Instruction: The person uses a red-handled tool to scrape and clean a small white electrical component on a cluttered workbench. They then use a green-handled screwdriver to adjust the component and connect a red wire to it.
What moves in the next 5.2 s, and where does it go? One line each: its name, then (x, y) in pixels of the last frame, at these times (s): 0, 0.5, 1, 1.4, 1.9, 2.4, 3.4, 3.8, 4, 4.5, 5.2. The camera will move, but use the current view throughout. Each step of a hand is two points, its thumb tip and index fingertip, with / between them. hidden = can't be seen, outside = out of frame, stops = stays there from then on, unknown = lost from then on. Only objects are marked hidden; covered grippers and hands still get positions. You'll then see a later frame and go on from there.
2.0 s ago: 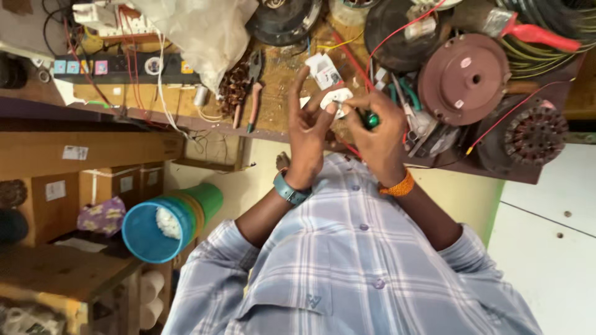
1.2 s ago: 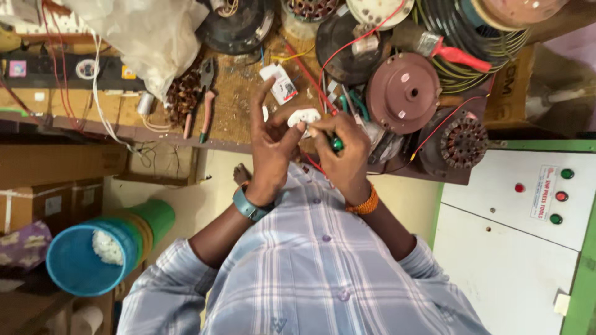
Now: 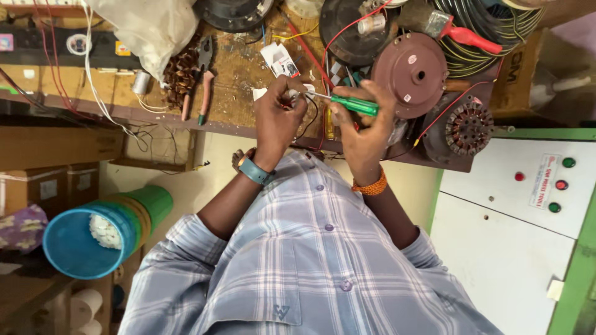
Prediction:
white electrical plug: (301, 91) (299, 92) (291, 90) (296, 79) (298, 78) (298, 77) (291, 71) (300, 65) (297, 65) (303, 67) (266, 50)
green-handled screwdriver: (346, 103) (342, 108) (326, 102) (341, 92) (340, 99) (337, 105) (330, 89) (328, 82) (329, 81) (338, 87) (311, 88)
red and black wire: (314, 115) (314, 114) (308, 112) (312, 103) (313, 104) (311, 105) (310, 110) (310, 112) (307, 109) (298, 110) (285, 112)
left hand: (301, 96)/(302, 91) (304, 95)/(302, 90) (297, 93)/(295, 87) (298, 83)/(274, 50) (299, 81)/(274, 41) (300, 82)/(272, 39) (297, 76)/(272, 33) (302, 70)/(276, 21) (298, 68)/(268, 16) (298, 73)/(281, 42) (269, 58)/(254, 16)
right hand: (333, 105)/(364, 85) (327, 108)/(355, 97) (320, 104)/(331, 86) (335, 90)/(346, 70) (332, 100)/(352, 81) (329, 102)/(341, 97) (319, 99)/(313, 76) (316, 85)/(334, 58) (316, 82)/(337, 62) (324, 96)/(339, 81) (310, 96)/(310, 76)

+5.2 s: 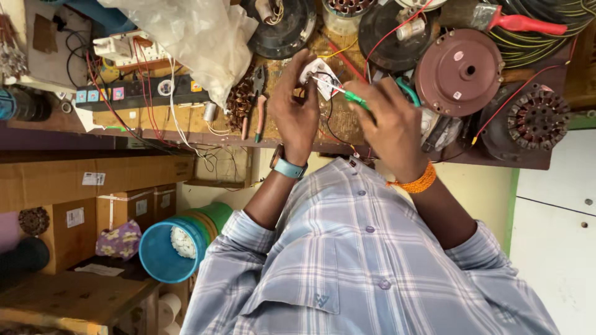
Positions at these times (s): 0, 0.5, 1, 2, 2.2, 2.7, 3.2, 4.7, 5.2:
white electrical plug: (311, 71) (318, 62) (313, 74) (330, 89) (322, 80) (279, 73) (286, 92) (306, 57) (293, 61)
green-handled screwdriver: (353, 98) (351, 100) (389, 83) (371, 83) (367, 89) (330, 101) (346, 74) hidden hidden
red and black wire: (331, 123) (333, 120) (350, 116) (334, 136) (332, 136) (298, 117) (318, 126) (331, 67) (317, 81)
left hand: (314, 77)/(299, 44) (316, 72)/(296, 34) (315, 81)/(277, 50) (331, 96)/(340, 68) (330, 96)/(328, 69) (296, 72)/(276, 79) (293, 75)/(287, 88) (310, 68)/(307, 33) (292, 65)/(298, 62)
right hand: (353, 106)/(351, 87) (353, 107)/(347, 88) (374, 81)/(365, 86) (352, 85)/(351, 90) (350, 89)/(353, 82) (308, 105)/(313, 86) (319, 87)/(326, 59) (344, 71)/(334, 63) (330, 85)/(319, 78)

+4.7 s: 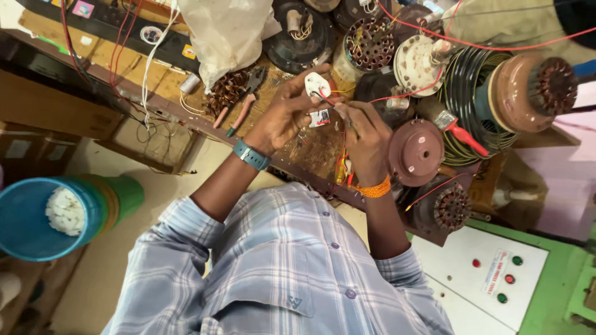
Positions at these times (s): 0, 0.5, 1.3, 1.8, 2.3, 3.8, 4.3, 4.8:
white electrical plug: (317, 87) (301, 82) (312, 93) (307, 90) (298, 103) hidden hidden hidden
green-handled screwdriver: hidden hidden (346, 113) (342, 144) (353, 129) hidden (288, 252) (263, 271)
red and black wire: (335, 105) (314, 110) (332, 154) (324, 136) (324, 116) (229, 216) (178, 254) (169, 270)
left hand: (318, 98)/(325, 67) (299, 86)/(303, 85) (309, 99)/(312, 94) (307, 102)/(307, 93) (300, 112)/(307, 93) unknown
right hand: (345, 114)/(341, 104) (324, 118)/(320, 109) (325, 113)/(329, 109) (330, 121)/(323, 125) (335, 122)/(340, 120) (319, 204)/(337, 192) (275, 248)/(276, 241) (257, 281)/(262, 268)

